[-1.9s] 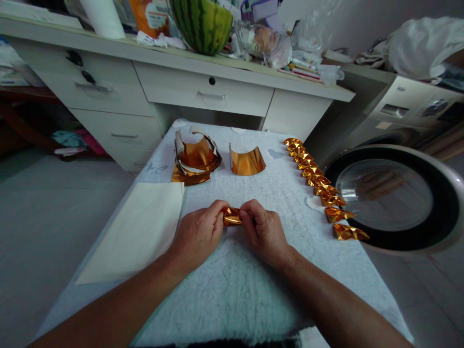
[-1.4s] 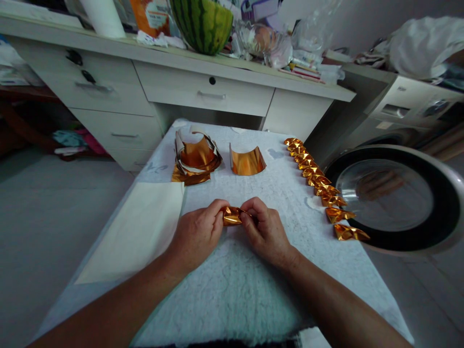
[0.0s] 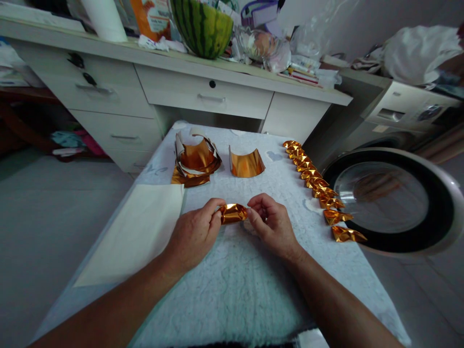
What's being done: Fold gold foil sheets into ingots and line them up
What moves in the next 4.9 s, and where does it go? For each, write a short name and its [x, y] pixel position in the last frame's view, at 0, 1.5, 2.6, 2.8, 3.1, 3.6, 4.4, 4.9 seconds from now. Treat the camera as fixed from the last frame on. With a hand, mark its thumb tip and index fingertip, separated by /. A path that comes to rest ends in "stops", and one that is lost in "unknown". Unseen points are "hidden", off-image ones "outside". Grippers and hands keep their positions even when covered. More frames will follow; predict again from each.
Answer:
folded gold foil ingot: [233, 214] [295, 169] [297, 172] stops
left hand: [220, 212]/[226, 207] [221, 222]/[230, 202] [222, 223]/[231, 211] [222, 222]/[231, 211] [222, 223]/[231, 213] [222, 223]/[232, 217] stops
right hand: [246, 210]/[247, 209] [311, 170]/[304, 169] [263, 176]/[258, 166] [259, 174]/[255, 163] [247, 173]/[247, 169] [235, 175]/[235, 174] [238, 171]/[239, 174] [249, 170]/[246, 171]

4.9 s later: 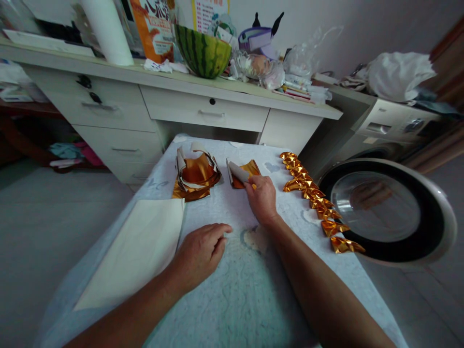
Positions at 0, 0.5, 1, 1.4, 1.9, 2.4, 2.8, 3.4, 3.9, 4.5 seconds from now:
folded gold foil ingot: [293, 186] [293, 186] [293, 186] [293, 186] [294, 184] [292, 177] [288, 166] stops
white-backed gold foil sheet: [243, 173] [240, 203] [239, 215] [239, 220] [238, 220] [239, 220] [239, 220] [239, 220] [239, 219] [239, 223]
left hand: [224, 238]/[233, 233] [217, 230]/[213, 204] [221, 233]/[225, 230] [223, 241]/[226, 240] [224, 240]/[226, 239] [223, 241]/[226, 240] [224, 240]/[226, 240] [224, 240]/[227, 239] [224, 239]/[226, 240] [227, 241]/[226, 244]
right hand: [248, 183]/[245, 184] [254, 216]/[248, 214] [259, 229]/[250, 227] [280, 200]/[276, 190] [305, 178]/[302, 174] [301, 172]/[297, 172] [296, 160]/[293, 159] [300, 162]/[295, 159] [276, 217]/[259, 206] [278, 195]/[268, 188]

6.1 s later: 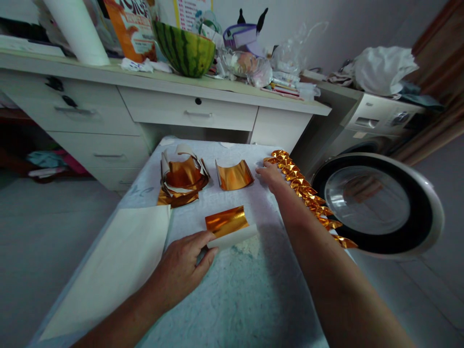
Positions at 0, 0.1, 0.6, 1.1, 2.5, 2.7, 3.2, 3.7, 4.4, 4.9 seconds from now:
white-backed gold foil sheet: [229, 226] [229, 226] [229, 227] [227, 228] [226, 230] [227, 230] [228, 228] [229, 234] [227, 237] [226, 238]
left hand: [215, 248]/[216, 250] [215, 248]/[216, 250] [214, 249]/[216, 250] [215, 247]/[215, 251] [215, 234]/[209, 212] [214, 233]/[212, 215] [215, 235]/[219, 226] [216, 236]/[218, 236] [215, 232]/[212, 241] [213, 230]/[212, 241]
right hand: [257, 171]/[258, 166] [256, 170]/[259, 166] [260, 184]/[258, 177] [245, 234]/[247, 233] [242, 224]/[248, 229] [241, 223]/[246, 217] [242, 224]/[245, 213] [241, 232]/[243, 221] [237, 229]/[239, 232] [235, 231]/[240, 232]

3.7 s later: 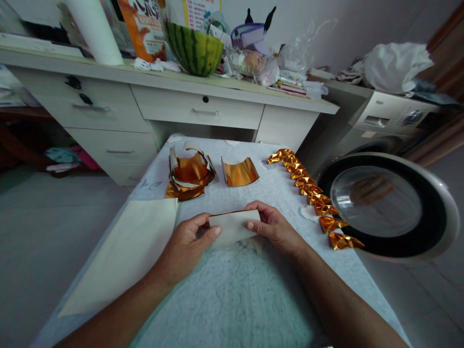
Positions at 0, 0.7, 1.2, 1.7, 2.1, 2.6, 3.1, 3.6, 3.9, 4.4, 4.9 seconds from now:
white-backed gold foil sheet: [234, 227] [232, 231] [231, 231] [231, 232] [231, 233] [231, 236] stops
left hand: [222, 228]/[223, 230] [221, 225]/[218, 234] [219, 223]/[218, 234] [218, 223]/[216, 236] [218, 224]/[213, 235] [216, 231]/[213, 236] [215, 230]/[212, 233] [213, 229]/[211, 223] [216, 231]/[224, 233] [227, 241]/[225, 233] [223, 237]/[225, 234]
right hand: [247, 225]/[248, 215] [242, 223]/[244, 226] [240, 224]/[245, 226] [241, 224]/[245, 227] [240, 224]/[243, 227] [247, 224]/[244, 214] [246, 224]/[244, 214] [246, 225]/[244, 216] [246, 224]/[242, 217] [242, 229]/[236, 230] [234, 235]/[236, 230]

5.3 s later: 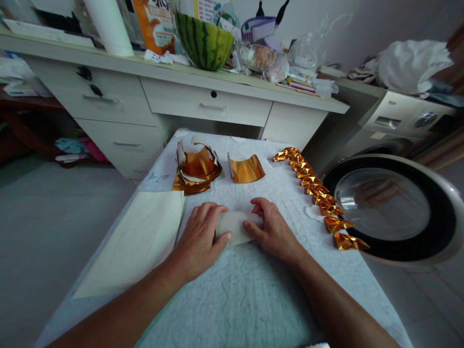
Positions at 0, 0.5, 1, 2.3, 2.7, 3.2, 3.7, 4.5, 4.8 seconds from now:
white-backed gold foil sheet: [236, 227] [239, 227] [244, 219] [231, 219] [225, 221] [233, 211] [240, 209] [235, 219] [234, 221]
left hand: [228, 233]/[229, 213] [229, 242]/[224, 203] [227, 233]/[230, 218] [219, 215]/[220, 202] [215, 214]/[216, 207] [220, 214]/[224, 211] [225, 226]/[222, 202] [223, 219]/[214, 199] [221, 214]/[216, 203]
right hand: [246, 223]/[249, 204] [247, 229]/[247, 212] [259, 211]/[263, 212] [253, 213]/[256, 200] [255, 217]/[257, 204] [249, 224]/[248, 223] [251, 215]/[253, 212] [248, 213]/[247, 214] [249, 215]/[247, 213]

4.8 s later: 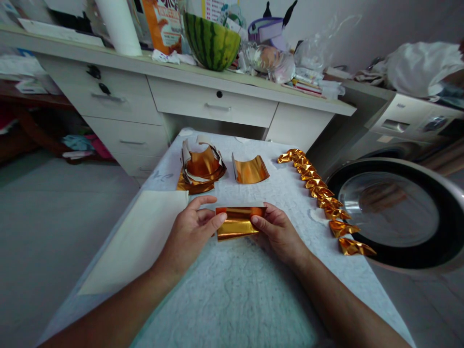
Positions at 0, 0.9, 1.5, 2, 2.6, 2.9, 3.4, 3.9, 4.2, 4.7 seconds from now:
white-backed gold foil sheet: [239, 222] [240, 228] [240, 229] [239, 230] [238, 231] [238, 233] stops
left hand: [226, 215]/[221, 204] [227, 217]/[228, 223] [226, 215]/[228, 223] [226, 215]/[229, 221] [224, 218]/[223, 230] [221, 222]/[220, 233] [220, 224]/[219, 227] [225, 228]/[231, 235] [230, 239]/[231, 234] [225, 248]/[232, 234]
right hand: [254, 217]/[252, 214] [253, 215]/[253, 223] [253, 215]/[253, 226] [251, 217]/[252, 226] [248, 219]/[252, 229] [249, 221]/[254, 232] [248, 221]/[254, 225] [247, 223]/[241, 227] [242, 231]/[241, 227] [225, 241]/[241, 228]

